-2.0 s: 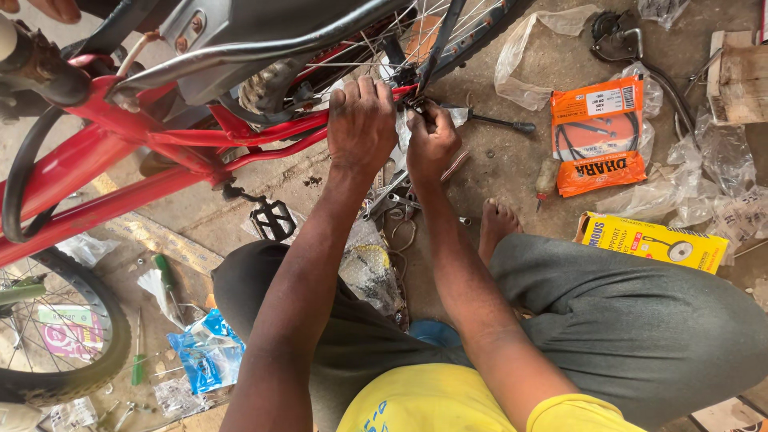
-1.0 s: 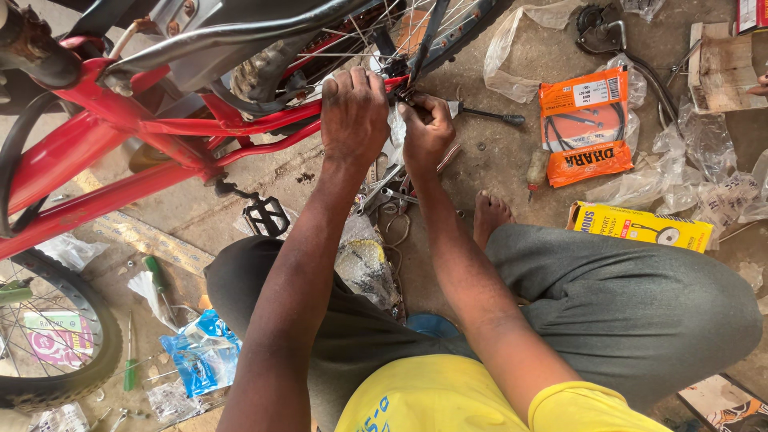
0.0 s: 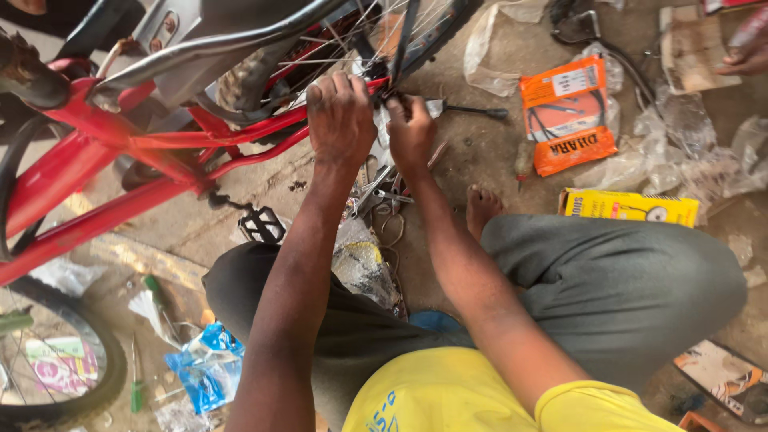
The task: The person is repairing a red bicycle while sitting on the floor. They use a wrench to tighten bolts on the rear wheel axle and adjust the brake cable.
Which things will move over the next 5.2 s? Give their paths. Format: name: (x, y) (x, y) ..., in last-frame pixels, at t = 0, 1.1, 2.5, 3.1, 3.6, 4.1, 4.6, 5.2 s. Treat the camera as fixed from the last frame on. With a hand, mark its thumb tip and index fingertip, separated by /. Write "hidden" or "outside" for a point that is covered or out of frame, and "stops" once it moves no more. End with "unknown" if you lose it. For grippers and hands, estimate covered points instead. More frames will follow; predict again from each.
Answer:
left hand: (358, 93)/(352, 86) (352, 127)/(343, 87) (365, 107)/(349, 92) (361, 110)/(356, 99) (361, 107)/(356, 97) (362, 107)/(356, 97) (361, 110)/(352, 90) (360, 115)/(349, 90)
right hand: (394, 100)/(396, 97) (378, 107)/(382, 105) (384, 111)/(390, 110) (386, 111)/(395, 110) (394, 113)/(394, 107) (400, 111)/(395, 102) (391, 112)/(395, 106) (399, 98)/(389, 116)

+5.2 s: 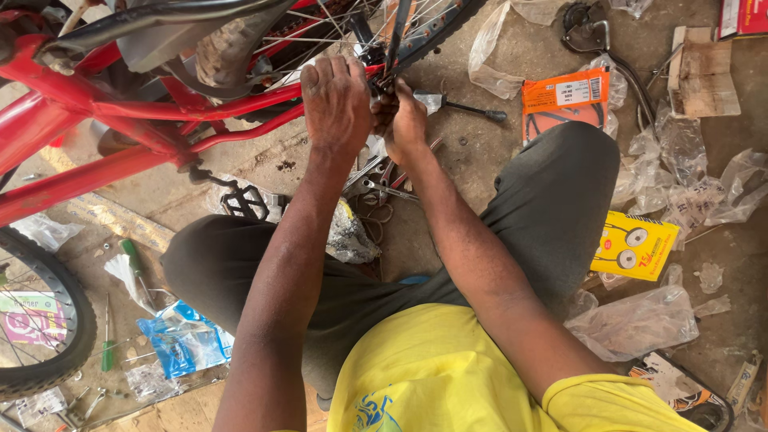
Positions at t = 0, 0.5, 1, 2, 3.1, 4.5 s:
right hand: (396, 80)/(384, 98) (379, 90)/(391, 85) (393, 85)/(391, 91) (396, 86)/(388, 92) (389, 92)/(393, 86) (402, 80)/(390, 96)

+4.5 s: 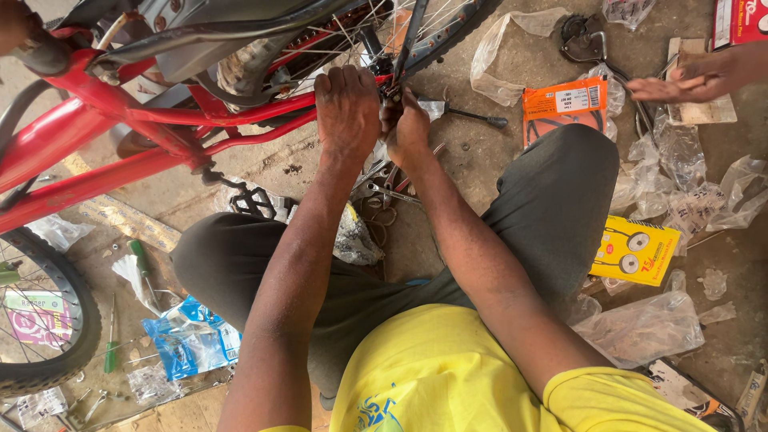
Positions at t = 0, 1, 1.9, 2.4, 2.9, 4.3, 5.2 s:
right hand: (406, 89)/(395, 104) (394, 98)/(389, 107) (403, 90)/(394, 101) (392, 96)/(399, 97) (396, 98)/(401, 94) (404, 94)/(393, 105) (404, 91)/(390, 106)

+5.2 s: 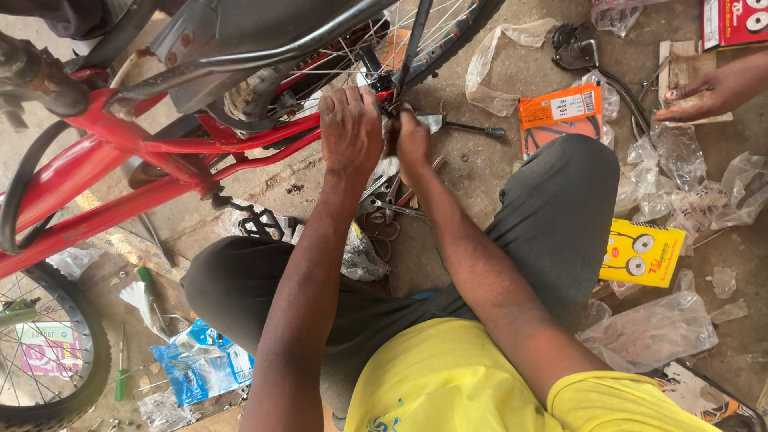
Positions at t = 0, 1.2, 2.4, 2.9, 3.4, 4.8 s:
right hand: (405, 104)/(392, 120) (400, 106)/(388, 114) (407, 97)/(394, 99) (408, 100)/(399, 111) stops

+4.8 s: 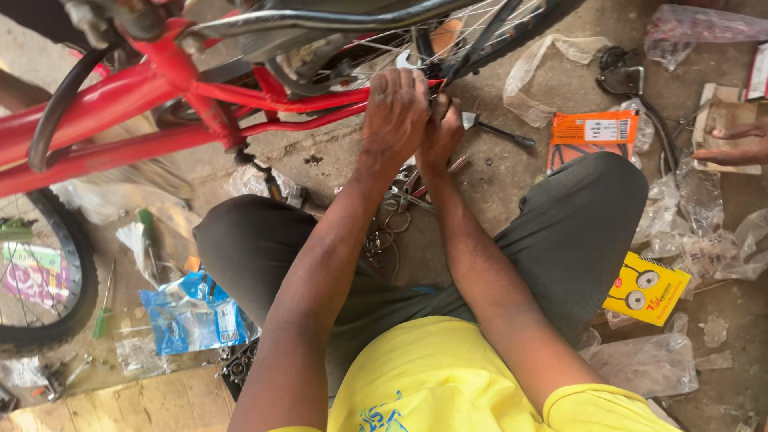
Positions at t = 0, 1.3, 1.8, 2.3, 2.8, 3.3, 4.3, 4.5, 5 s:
silver ring spanner: (414, 199) hidden (491, 99) (486, 108) (524, 150) stops
long silver wrench: hidden hidden hidden hidden hidden (436, 137) (448, 115) (491, 97) (483, 114)
left hand: (416, 97)/(410, 73) (423, 93)/(416, 89) (438, 99)/(419, 82) (419, 94)/(418, 73) (419, 95)/(415, 76) (426, 98)/(416, 94) (428, 104)/(416, 93) (429, 109)/(418, 91) (438, 109)/(423, 79)
right hand: (443, 93)/(436, 100) (450, 179)/(453, 177) (497, 98)/(484, 98) (485, 120)/(481, 124) (371, 189)/(375, 178) (427, 157)/(432, 151) (442, 108)/(440, 100) (479, 94)/(466, 93) (503, 96)/(490, 99)

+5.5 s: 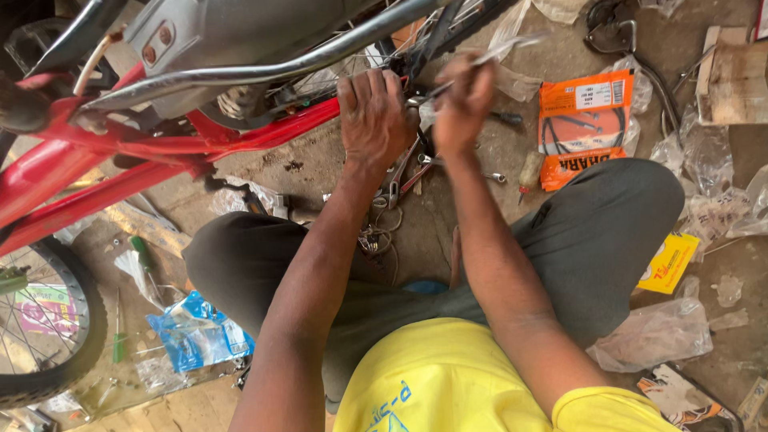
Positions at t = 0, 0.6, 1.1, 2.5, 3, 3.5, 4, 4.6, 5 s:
long silver wrench: (474, 65) (478, 76) (447, 82) (477, 75) (431, 102) (466, 88) (462, 123) (446, 99) (434, 107)
left hand: (400, 107)/(382, 81) (400, 103)/(382, 77) (397, 99)/(381, 76) (400, 103)/(382, 78) (393, 103)/(378, 94) (403, 106)/(384, 81) (398, 104)/(379, 81) (401, 110)/(380, 86) (402, 113)/(374, 95)
right hand: (463, 69)/(454, 73) (484, 68)/(469, 73) (433, 77)/(430, 79) (469, 75)/(454, 84) (448, 77)/(440, 82) (464, 85)/(449, 91) (491, 88)/(476, 93) (478, 77)/(463, 83) (427, 101)/(419, 97)

